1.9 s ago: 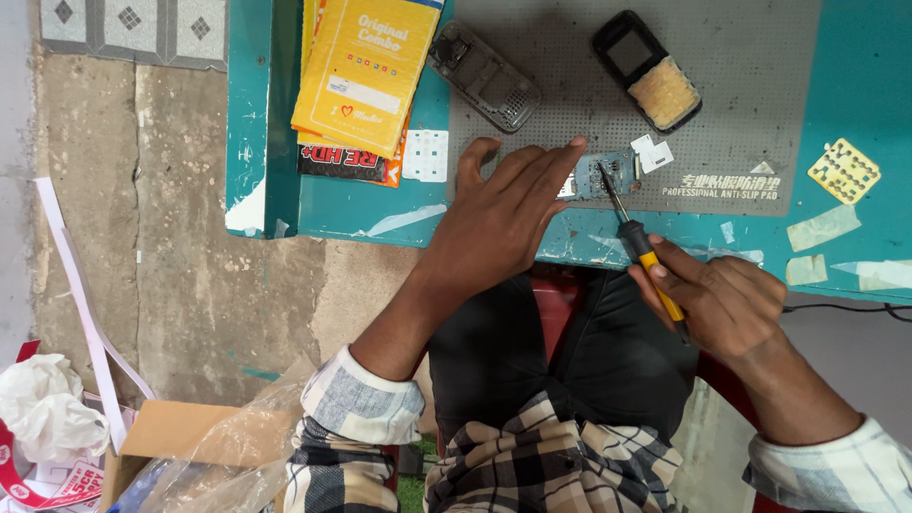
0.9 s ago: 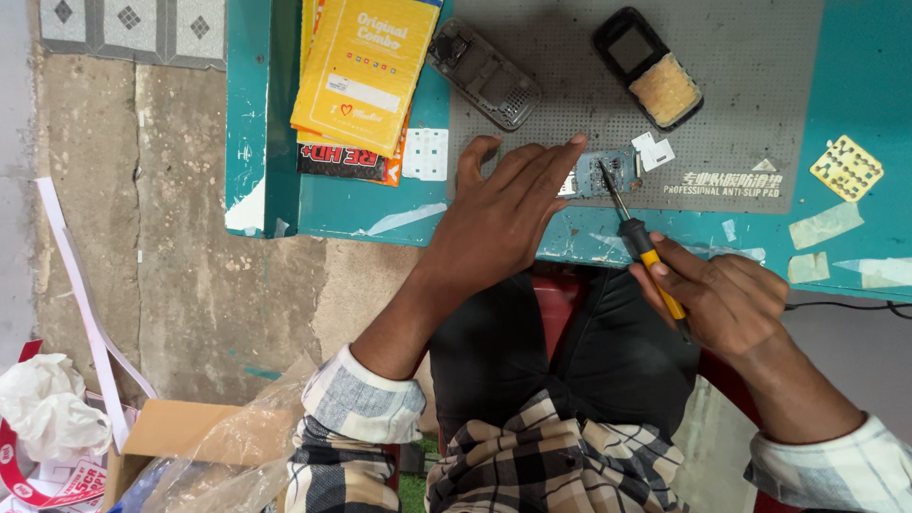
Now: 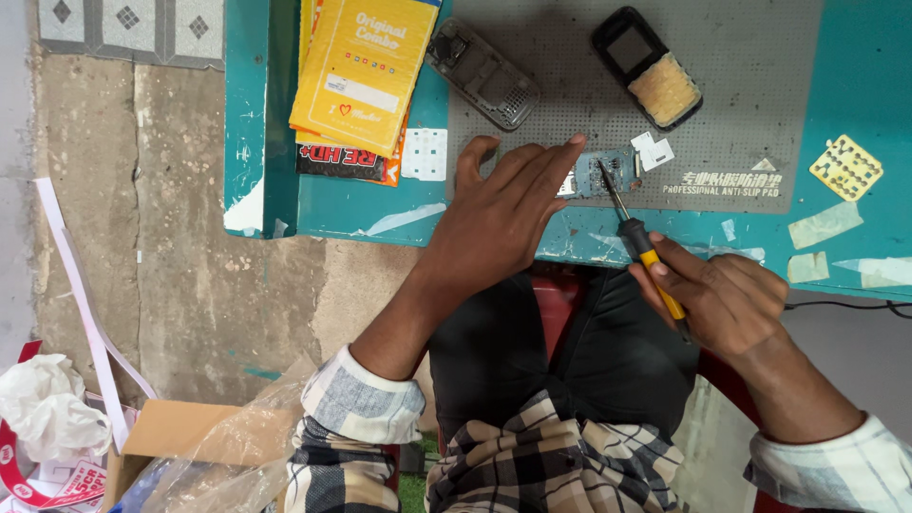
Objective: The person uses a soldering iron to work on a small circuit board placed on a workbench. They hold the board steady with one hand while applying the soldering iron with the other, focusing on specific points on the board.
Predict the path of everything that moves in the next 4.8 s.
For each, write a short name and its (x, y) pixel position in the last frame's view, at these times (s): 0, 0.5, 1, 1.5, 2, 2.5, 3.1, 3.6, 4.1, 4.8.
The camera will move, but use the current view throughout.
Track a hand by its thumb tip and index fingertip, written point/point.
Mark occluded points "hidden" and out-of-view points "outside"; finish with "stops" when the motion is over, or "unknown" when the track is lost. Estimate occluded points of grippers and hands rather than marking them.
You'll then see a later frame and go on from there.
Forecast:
yellow and black soldering iron: (640, 245) (639, 250) (634, 271) (633, 290) (633, 293) (629, 261) (626, 259) (631, 260) (636, 252) (635, 243)
left hand: (566, 204)/(575, 135) (564, 210)/(573, 145) (561, 234)/(572, 175) (561, 256)/(571, 199) (562, 263)/(571, 208) (547, 222)/(555, 155) (550, 222)/(558, 157) (555, 220)/(562, 152) (557, 206)/(568, 141) (556, 197)/(566, 131)
right hand: (642, 264)/(672, 277) (640, 269)/(673, 287) (636, 283)/(666, 308) (634, 304)/(663, 324) (635, 313)/(663, 331) (635, 279)/(661, 281) (631, 285)/(656, 282) (638, 270)/(665, 287) (637, 264)/(669, 279) (634, 258)/(669, 271)

